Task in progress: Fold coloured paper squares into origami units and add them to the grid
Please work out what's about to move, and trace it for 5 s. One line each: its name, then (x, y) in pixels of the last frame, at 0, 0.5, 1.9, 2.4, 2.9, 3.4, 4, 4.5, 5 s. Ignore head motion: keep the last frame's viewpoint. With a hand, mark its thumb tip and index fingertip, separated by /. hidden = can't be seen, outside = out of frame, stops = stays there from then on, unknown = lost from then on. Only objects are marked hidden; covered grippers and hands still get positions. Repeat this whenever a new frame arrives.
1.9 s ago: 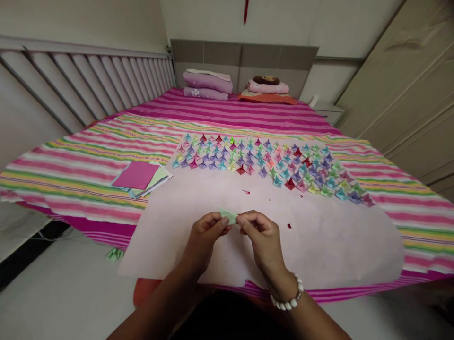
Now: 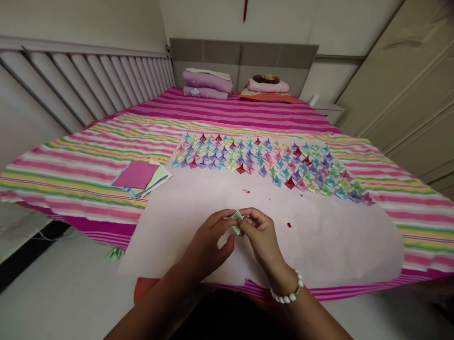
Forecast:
light green origami unit: (237, 222) (230, 216) (232, 224) (228, 234) (230, 223) (230, 224) (231, 226) (230, 227) (229, 222)
left hand: (231, 234)/(241, 224) (229, 223)/(231, 223) (233, 217)/(227, 232) (228, 216)/(221, 235) (230, 227)/(222, 224) (229, 226)/(221, 224) (231, 228)/(229, 229) (228, 223)/(228, 230) (232, 228)/(226, 226)
right hand: (237, 221)/(236, 216) (231, 227)/(230, 219) (226, 227)/(228, 243) (230, 224)/(234, 242) (236, 218)/(235, 232) (232, 230)/(233, 217) (232, 228)/(235, 228) (234, 230)/(235, 229) (230, 229)/(228, 224)

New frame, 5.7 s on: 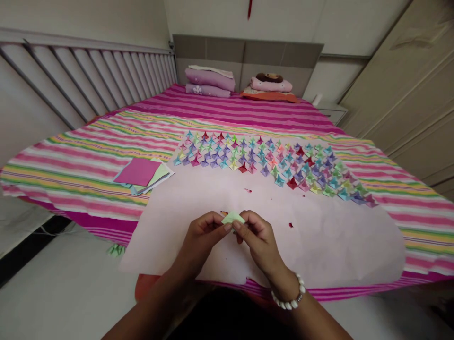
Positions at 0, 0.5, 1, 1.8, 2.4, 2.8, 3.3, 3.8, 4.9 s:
left hand: (233, 225)/(231, 229) (235, 221)/(231, 226) (228, 215)/(230, 224) (233, 226)/(235, 229) (232, 220)/(230, 220) (232, 220)/(231, 219) (231, 220)/(232, 223) (237, 224)/(231, 211) (229, 217)/(231, 223)
right hand: (234, 221)/(237, 230) (235, 219)/(237, 229) (240, 216)/(236, 228) (237, 226)/(234, 222) (234, 221)/(235, 222) (235, 222)/(236, 220) (236, 225)/(238, 224) (234, 225)/(235, 220) (239, 218)/(236, 219)

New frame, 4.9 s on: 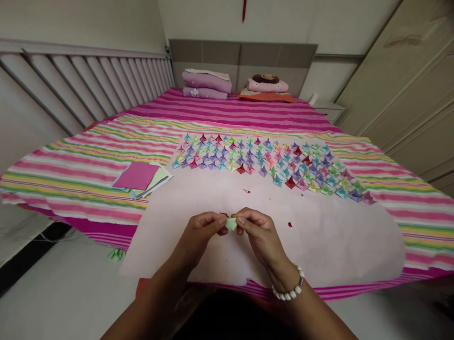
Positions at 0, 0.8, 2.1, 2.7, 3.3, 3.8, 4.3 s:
light green origami unit: (231, 224) (232, 217) (240, 201) (239, 203) stops
left hand: (227, 218)/(229, 224) (225, 218)/(224, 219) (239, 198)/(239, 199) (232, 202)/(233, 200) (232, 204)/(236, 202) stops
right hand: (237, 219)/(234, 220) (237, 212)/(240, 216) (244, 199)/(242, 200) (248, 205)/(244, 203) (246, 206)/(238, 201) (244, 204)/(239, 201) (243, 208)/(237, 201)

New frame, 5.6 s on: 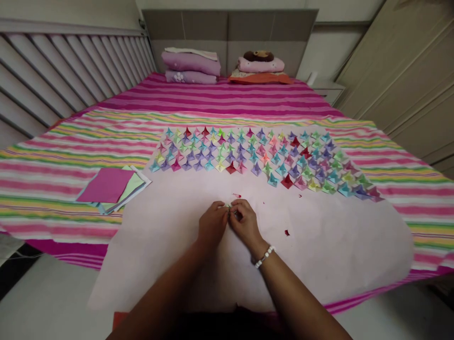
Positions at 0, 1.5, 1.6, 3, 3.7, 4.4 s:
light green origami unit: (228, 206) (262, 180) stops
pink paper square: (106, 185) (106, 185) (106, 185) (106, 186) (108, 183) (93, 178)
left hand: (225, 212)/(230, 212) (210, 220)/(213, 218) (210, 221)/(212, 218) (125, 195)/(115, 188) (109, 193)/(100, 187) (86, 197)/(88, 194)
right hand: (232, 212)/(230, 213) (264, 184)/(258, 186) (262, 184)/(259, 182) (234, 212)/(240, 203) stops

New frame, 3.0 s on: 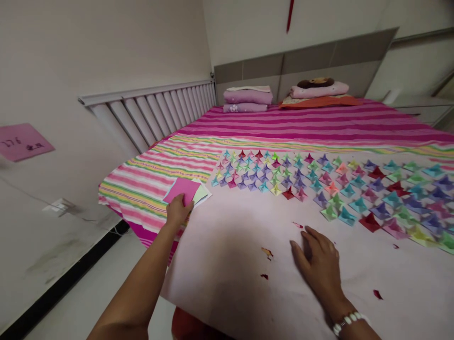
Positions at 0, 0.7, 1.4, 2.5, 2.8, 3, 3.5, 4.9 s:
pink paper square: (182, 191) (182, 189) (183, 185) (288, 290) (292, 276) (284, 287) (280, 288) (262, 287)
left hand: (192, 200)/(185, 193) (182, 197)/(176, 190) (175, 197)/(177, 195) (262, 278)/(259, 247) (253, 275)/(234, 230) (260, 276)/(259, 262) (259, 266)/(235, 227) (264, 261)/(270, 251)
right hand: (295, 242)/(300, 233) (295, 241)/(299, 232) (294, 240)/(299, 231) (294, 272)/(296, 264) (302, 263)/(299, 267) (293, 274)/(295, 277) (299, 276)/(305, 273) (288, 298)/(273, 284)

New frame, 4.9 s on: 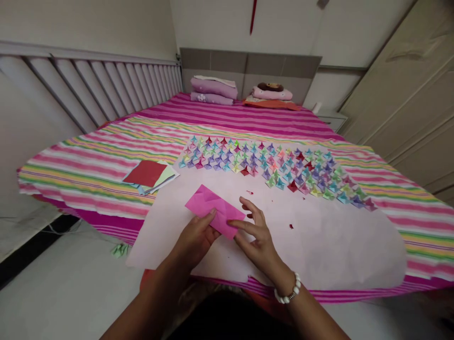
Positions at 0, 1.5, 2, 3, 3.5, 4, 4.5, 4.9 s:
pink paper square: (216, 211) (230, 221) (234, 225) (230, 234) (232, 223) (229, 230) (231, 226) (232, 221)
left hand: (221, 207)/(226, 203) (230, 225)/(227, 222) (227, 229)/(229, 213) (229, 226)/(224, 231) (227, 219)/(225, 225) (229, 221)/(228, 225) (222, 201)/(220, 197) (224, 219)/(221, 226)
right hand: (237, 232)/(227, 223) (231, 220)/(230, 218) (236, 216)/(237, 219) (237, 217)/(241, 219) (225, 225)/(225, 222) (223, 231)/(229, 236) (227, 225)/(231, 231) (237, 210)/(237, 225)

